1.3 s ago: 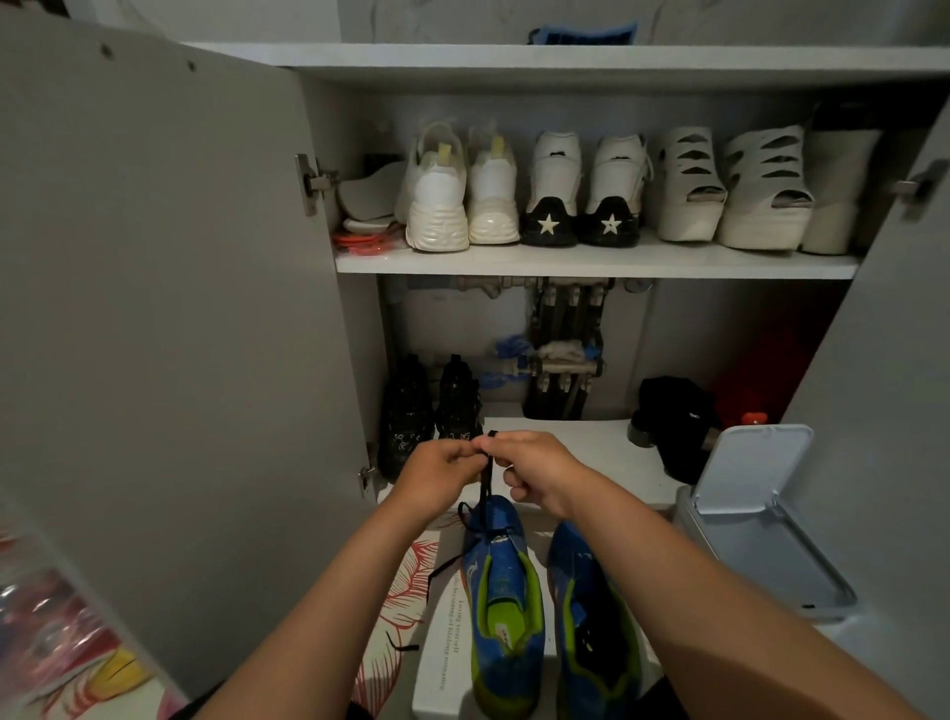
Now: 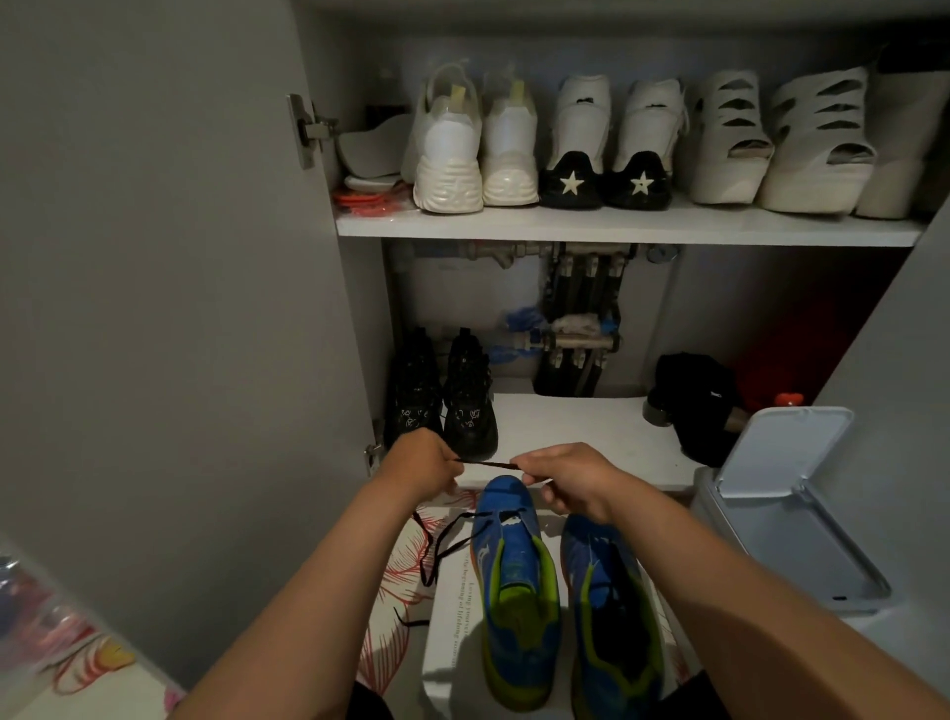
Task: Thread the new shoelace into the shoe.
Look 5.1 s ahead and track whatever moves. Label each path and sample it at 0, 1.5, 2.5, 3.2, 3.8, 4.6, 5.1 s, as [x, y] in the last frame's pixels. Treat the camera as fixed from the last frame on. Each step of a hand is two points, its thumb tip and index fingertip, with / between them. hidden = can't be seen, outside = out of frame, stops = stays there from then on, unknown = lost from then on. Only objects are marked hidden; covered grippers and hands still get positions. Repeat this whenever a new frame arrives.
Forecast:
black shoelace: [478, 490] [524, 516] [523, 515] [546, 476] [529, 462] [525, 462] [533, 451]
left hand: [456, 463]/[458, 476] [509, 505]/[509, 513] [520, 530]/[518, 509] [546, 483]/[539, 500] [540, 409]/[542, 424] [528, 416]/[532, 437] [503, 436]/[516, 421]
right hand: [519, 466]/[514, 468] [542, 525]/[547, 528] [546, 523]/[540, 527] [569, 469]/[558, 471] [530, 485]/[527, 496] [537, 457]/[522, 452] [539, 430]/[528, 438]

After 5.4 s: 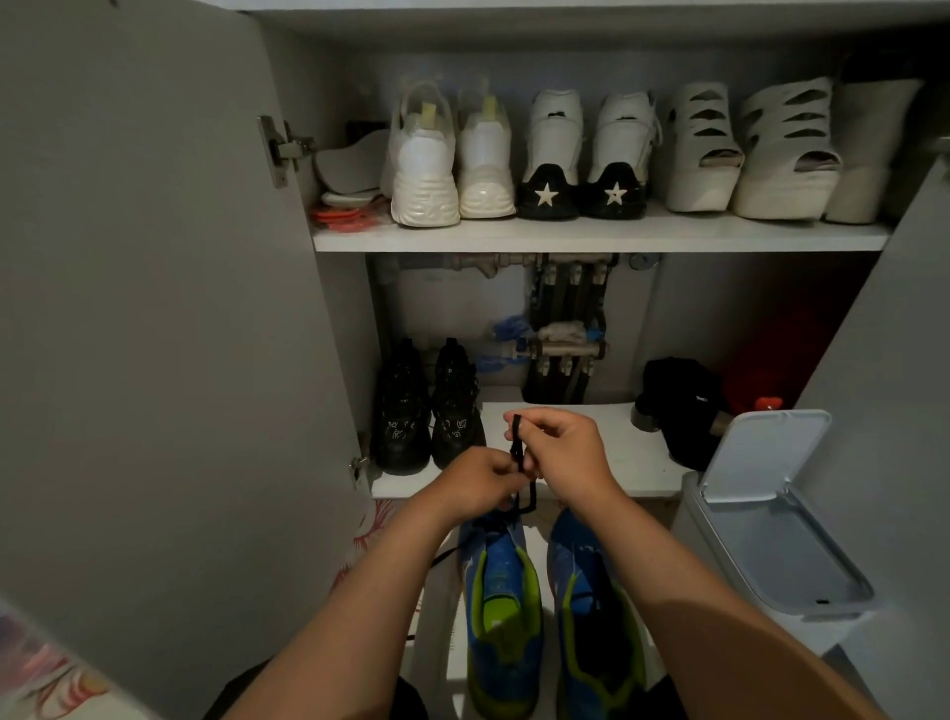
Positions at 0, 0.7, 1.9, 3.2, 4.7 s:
black shoelace: [520, 475] [491, 480] [489, 512] [484, 516] [476, 531]
left hand: [525, 479]/[524, 489] [456, 415]/[468, 421] [487, 456]/[492, 472] [486, 484]/[477, 507] [471, 538]/[468, 557]
right hand: [519, 422]/[505, 415] [508, 494]/[501, 473] [510, 459]/[501, 451] [506, 505]/[495, 462] [495, 519]/[497, 528]

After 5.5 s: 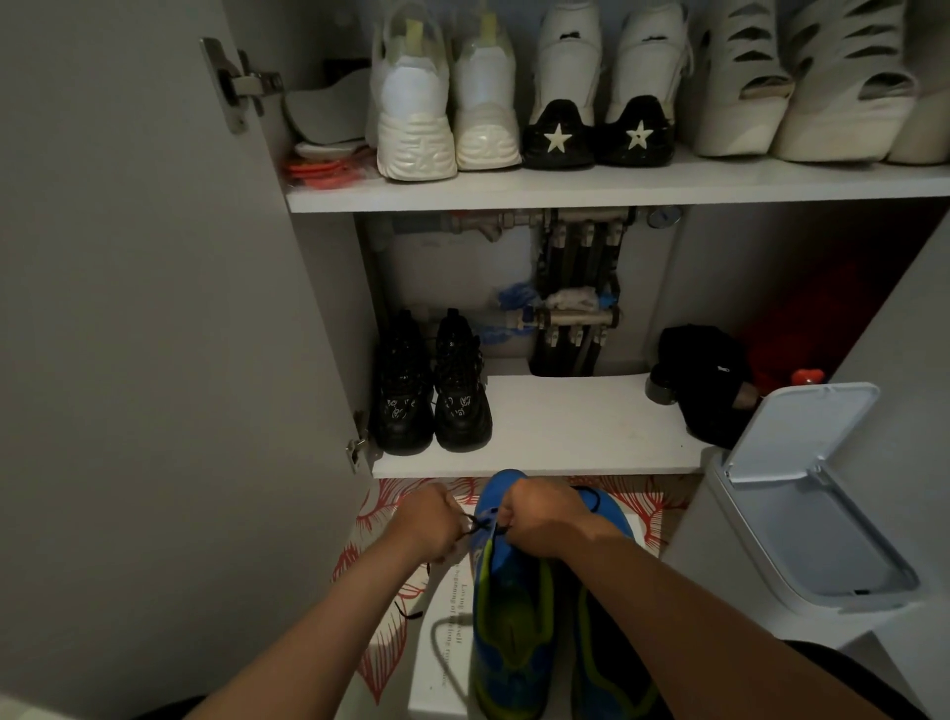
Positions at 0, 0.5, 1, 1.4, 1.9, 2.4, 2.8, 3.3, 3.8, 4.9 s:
black shoelace: [475, 524] [473, 502] [479, 498] [474, 477] [487, 483] [463, 508] [432, 540] [421, 581] [451, 528] [479, 519]
left hand: [448, 516]/[458, 521] [461, 454]/[468, 466] [471, 451]/[482, 473] [443, 402]/[462, 401] [489, 468]/[496, 490] [452, 430]/[466, 440] [392, 507]/[391, 503] [390, 577]/[393, 574] [432, 552]/[439, 562] [513, 453]/[519, 476]
right hand: [520, 530]/[516, 529] [477, 507]/[494, 522] [486, 447]/[482, 468] [467, 496]/[482, 509] [477, 427]/[479, 448] [478, 503]/[477, 520] [477, 520]/[476, 535] [479, 528]/[478, 521] [458, 485]/[446, 484] [516, 454]/[498, 390]

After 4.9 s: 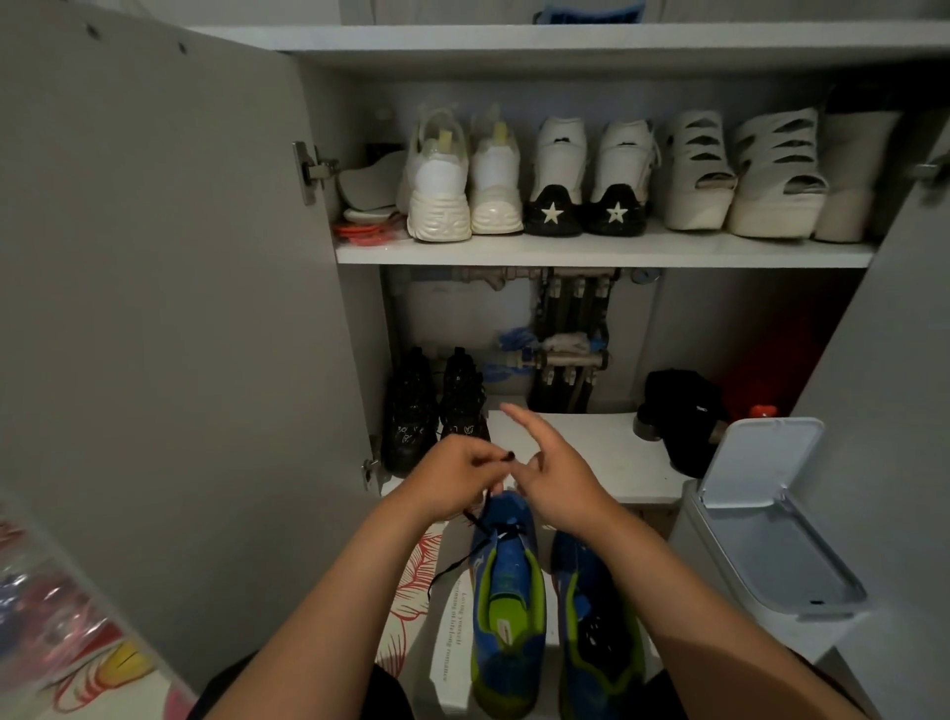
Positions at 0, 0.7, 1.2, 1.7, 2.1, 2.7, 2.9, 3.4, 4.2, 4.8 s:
black shoelace: [482, 517] [474, 512] [491, 519] [492, 523] [485, 531] [521, 530] [521, 529] [522, 530] [522, 533] [548, 512]
left hand: [512, 462]/[516, 479] [419, 455]/[424, 470] [521, 493]/[527, 477] [503, 485]/[509, 492] [487, 496]/[492, 507] [506, 525]/[495, 541] [502, 528]/[496, 545] [504, 529]/[500, 546] [517, 539]/[512, 544] [506, 522]/[513, 502]
right hand: [514, 464]/[501, 409] [544, 503]/[554, 522] [519, 490]/[506, 492] [514, 490]/[510, 489] [515, 542]/[538, 537] [541, 543]/[548, 546] [541, 542]/[546, 546] [544, 542]/[543, 544] [547, 540]/[544, 550] [584, 493]/[572, 496]

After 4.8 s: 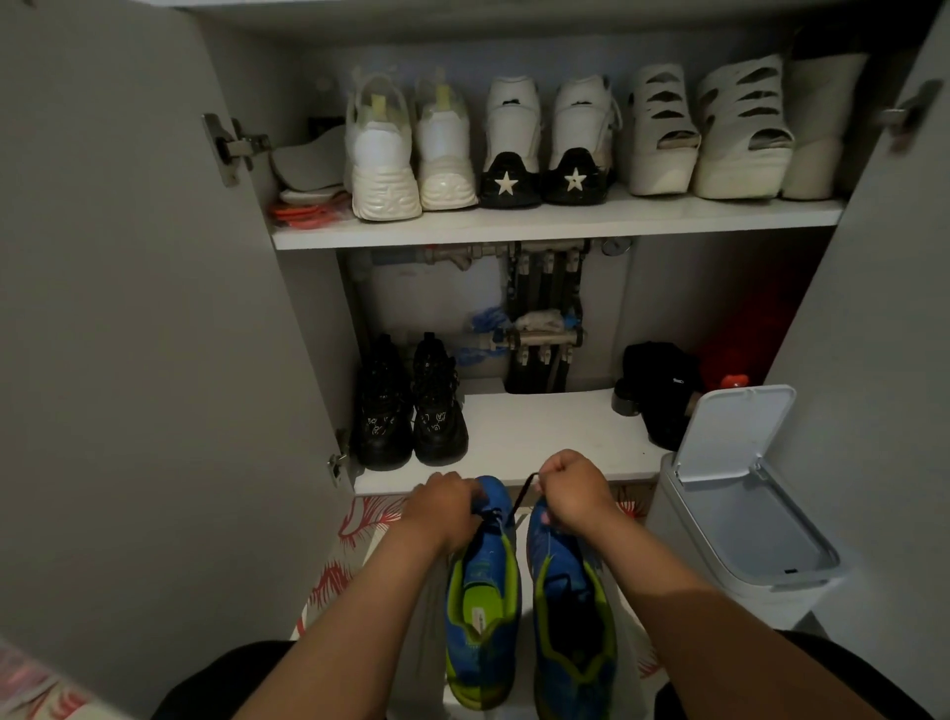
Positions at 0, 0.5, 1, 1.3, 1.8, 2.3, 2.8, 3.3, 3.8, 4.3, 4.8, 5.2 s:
black shoelace: [518, 499] [511, 458] [507, 490] [513, 473] [501, 480] [481, 481] [442, 520] [423, 532] [452, 507] [468, 518] [472, 512] [490, 509]
left hand: [475, 512]/[483, 491] [514, 454]/[513, 479] [492, 454]/[498, 430] [514, 481]/[516, 488] [508, 442]/[511, 452] [437, 439]/[415, 430] [453, 455]/[472, 467] [442, 488]/[448, 486] [394, 498]/[389, 525] [462, 513]/[455, 535] [468, 485]/[473, 506] [473, 488]/[469, 512]
right hand: [554, 477]/[541, 481] [532, 453]/[521, 454] [507, 458]/[502, 478] [517, 406]/[504, 410] [513, 481]/[498, 480] [491, 489]/[494, 510] [453, 471]/[451, 496] [443, 481]/[448, 510] [518, 489]/[517, 504] [482, 507]/[452, 490] [485, 490]/[464, 491] [521, 503]/[524, 506]

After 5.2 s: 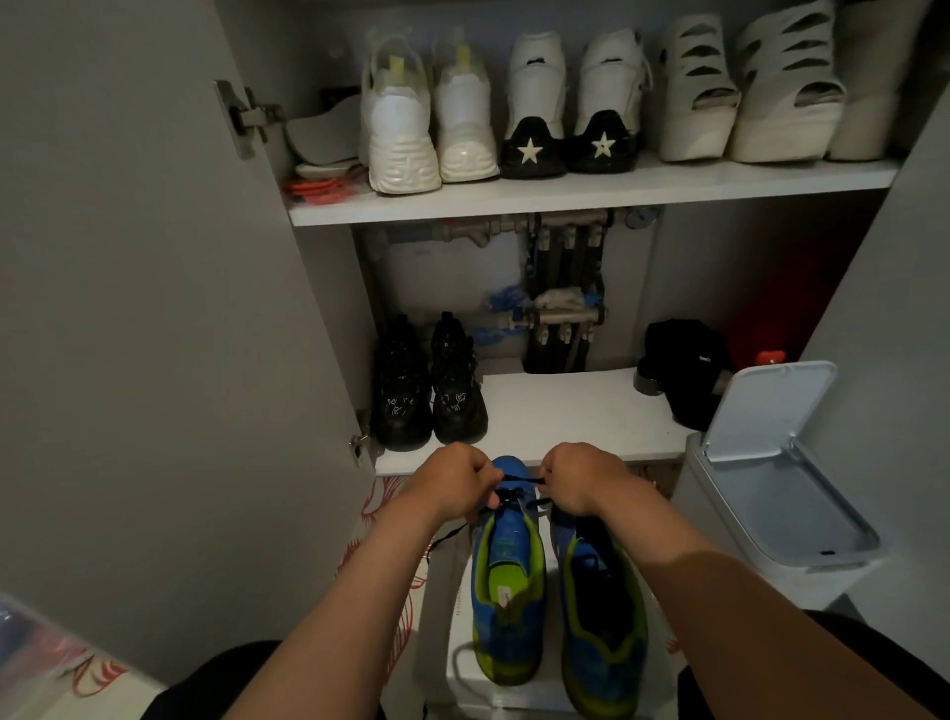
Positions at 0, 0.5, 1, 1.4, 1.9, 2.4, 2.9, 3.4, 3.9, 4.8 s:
black shoelace: [515, 490] [515, 489] [504, 499] [490, 502] [487, 501] [483, 508] [460, 492] [443, 488] [454, 483] [443, 475]
left hand: [498, 468]/[494, 492] [509, 470]/[501, 492] [501, 519]/[483, 521] [475, 512]/[468, 530] [473, 513]/[470, 532] [472, 517]/[476, 530] [423, 460]/[430, 466] [441, 493]/[443, 484] [442, 460]/[452, 473] [467, 485]/[473, 496]
right hand: [547, 484]/[549, 486] [518, 469]/[509, 486] [522, 489]/[521, 506] [508, 495]/[516, 503] [504, 501]/[510, 505] [503, 506]/[507, 513] [486, 487]/[484, 498] [450, 484]/[453, 497] [457, 456]/[446, 469] [446, 458]/[445, 460]

